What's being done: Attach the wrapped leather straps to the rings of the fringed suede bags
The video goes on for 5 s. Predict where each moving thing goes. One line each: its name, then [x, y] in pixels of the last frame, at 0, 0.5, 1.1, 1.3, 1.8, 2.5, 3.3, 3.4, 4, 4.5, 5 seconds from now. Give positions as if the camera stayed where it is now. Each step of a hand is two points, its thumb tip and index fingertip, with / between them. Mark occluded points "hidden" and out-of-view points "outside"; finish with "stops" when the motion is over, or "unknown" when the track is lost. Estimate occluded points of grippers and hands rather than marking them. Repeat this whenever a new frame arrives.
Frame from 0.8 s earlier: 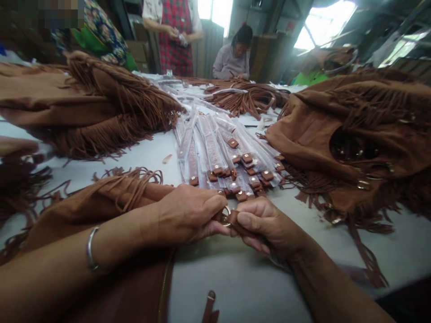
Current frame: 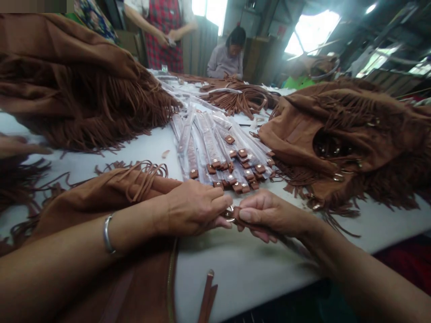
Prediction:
brown fringed suede bag: [108, 260] [97, 272] [72, 216] [78, 216] [64, 219] [84, 276] [113, 222] [100, 235] outside outside outside
plastic-wrapped leather strap: [296, 249] [316, 246] [307, 214] [306, 213] [284, 194] [285, 215] [297, 263] [303, 271] [295, 246] [281, 242] [268, 297]
left hand: [232, 226]/[222, 211] [231, 225]/[225, 220] [233, 208]/[214, 216] [231, 202]/[211, 213] [231, 202]/[219, 208] [226, 196]/[209, 204] [222, 226]/[210, 222] [224, 252]/[205, 252] outside [232, 279]/[211, 272] [233, 264]/[213, 283]
right hand: [240, 216]/[242, 234] [247, 221]/[259, 235] [221, 205]/[236, 217] [221, 202]/[233, 216] [210, 199]/[228, 210] [215, 194]/[224, 206] [234, 179]/[235, 191] [249, 182]/[245, 183] [310, 295]/[293, 293] [276, 264]/[274, 277] outside/[198, 261]

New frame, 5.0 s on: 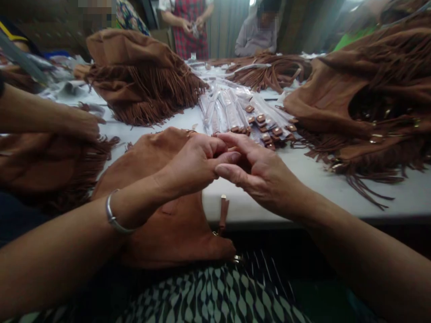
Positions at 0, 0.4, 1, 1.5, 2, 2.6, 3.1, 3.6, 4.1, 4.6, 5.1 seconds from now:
brown fringed suede bag: [165, 211] [165, 211] [144, 194] [148, 153] [150, 141] [151, 155] [159, 162] [157, 158] stops
plastic-wrapped leather strap: [253, 161] [264, 169] [275, 190] [262, 186] [243, 167] [267, 151] [288, 175] [279, 179] [275, 183] [279, 188] [280, 189]
left hand: [237, 160]/[226, 174] [211, 260]/[227, 242] [214, 215]/[207, 200] [218, 177]/[208, 172] [216, 171]/[208, 166] [228, 188]/[218, 182] [234, 211]/[224, 198] [230, 214]/[224, 204] [226, 208]/[221, 202] [225, 206]/[221, 201] [224, 197]/[216, 198]
right hand: [219, 173]/[216, 148] [225, 180]/[236, 194] [254, 190]/[254, 200] [244, 155]/[242, 169] [224, 150]/[230, 162] [243, 161]/[245, 173] [250, 213]/[269, 231] [246, 218]/[264, 237] [240, 219]/[255, 238] [235, 216]/[250, 230] [233, 207]/[240, 218]

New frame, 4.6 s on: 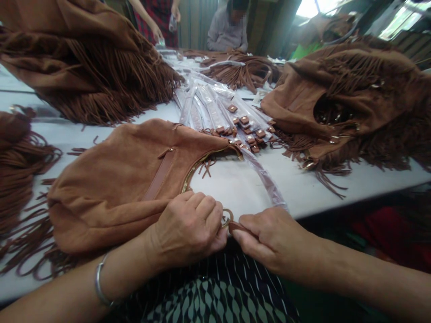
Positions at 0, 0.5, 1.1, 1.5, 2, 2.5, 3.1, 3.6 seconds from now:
brown fringed suede bag: [125, 184] [125, 184] [126, 184] [127, 180] [129, 179] [126, 178] [130, 173] [129, 171]
plastic-wrapped leather strap: [276, 196] [276, 195] [278, 194] [286, 193] [280, 191] [284, 180] [274, 180] [264, 170]
left hand: [223, 223]/[217, 217] [221, 213]/[211, 214] [219, 213]/[210, 215] [219, 211]/[210, 209] [221, 212]/[211, 208] [221, 201]/[210, 198] [218, 208]/[210, 202] [217, 212]/[212, 203]
right hand: [235, 232]/[251, 244] [230, 221]/[238, 230] [232, 218]/[236, 225] [238, 224]/[237, 233] [233, 213]/[240, 221] [231, 207]/[239, 212] [227, 209]/[235, 214] [223, 209]/[230, 215]

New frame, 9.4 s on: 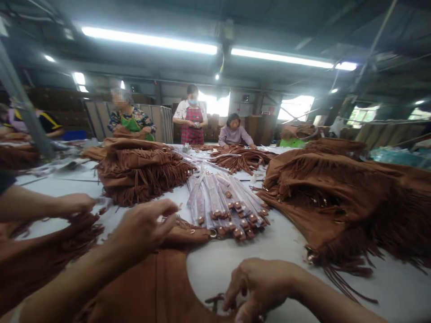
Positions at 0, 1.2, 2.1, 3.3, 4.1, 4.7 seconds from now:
brown fringed suede bag: hidden [163, 273] [163, 273] [133, 306] [140, 316] [143, 319]
plastic-wrapped leather strap: hidden [193, 215] [208, 247] [281, 261] [268, 266] [258, 258]
left hand: [177, 218]/[174, 216] [176, 191]/[191, 196] [199, 203]/[205, 210] [202, 239]/[202, 230] [209, 242]/[210, 233] [209, 248]/[211, 242]

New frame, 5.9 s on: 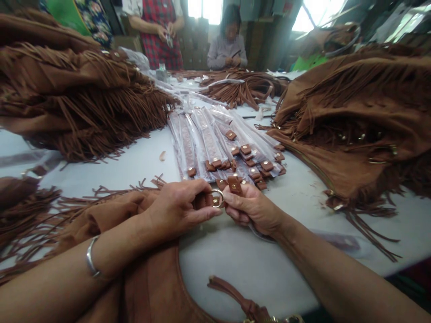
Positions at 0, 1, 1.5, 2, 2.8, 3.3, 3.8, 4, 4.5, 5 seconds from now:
brown fringed suede bag: [141, 283] [142, 279] [141, 281] [139, 283] [136, 295] [137, 302] [136, 294] [136, 293] [141, 269] [139, 279]
plastic-wrapped leather strap: [300, 238] [305, 248] [301, 244] [302, 246] [308, 237] [300, 233] [295, 250] [295, 243] [314, 246] [298, 248]
left hand: [217, 209]/[209, 202] [218, 212]/[219, 198] [220, 215]/[220, 203] [220, 223]/[219, 208] [222, 229]/[216, 215] [222, 232]/[213, 215] [217, 217]/[211, 200] [216, 210]/[210, 200] [211, 208]/[207, 198] [215, 197]/[207, 190]
right hand: [223, 192]/[225, 202] [230, 190]/[233, 207] [228, 193]/[231, 212] [227, 192]/[231, 209] [229, 209]/[233, 226] [229, 218]/[235, 234] [223, 203]/[225, 220] [226, 199]/[227, 215] [236, 191]/[237, 206] [298, 254]/[294, 242]

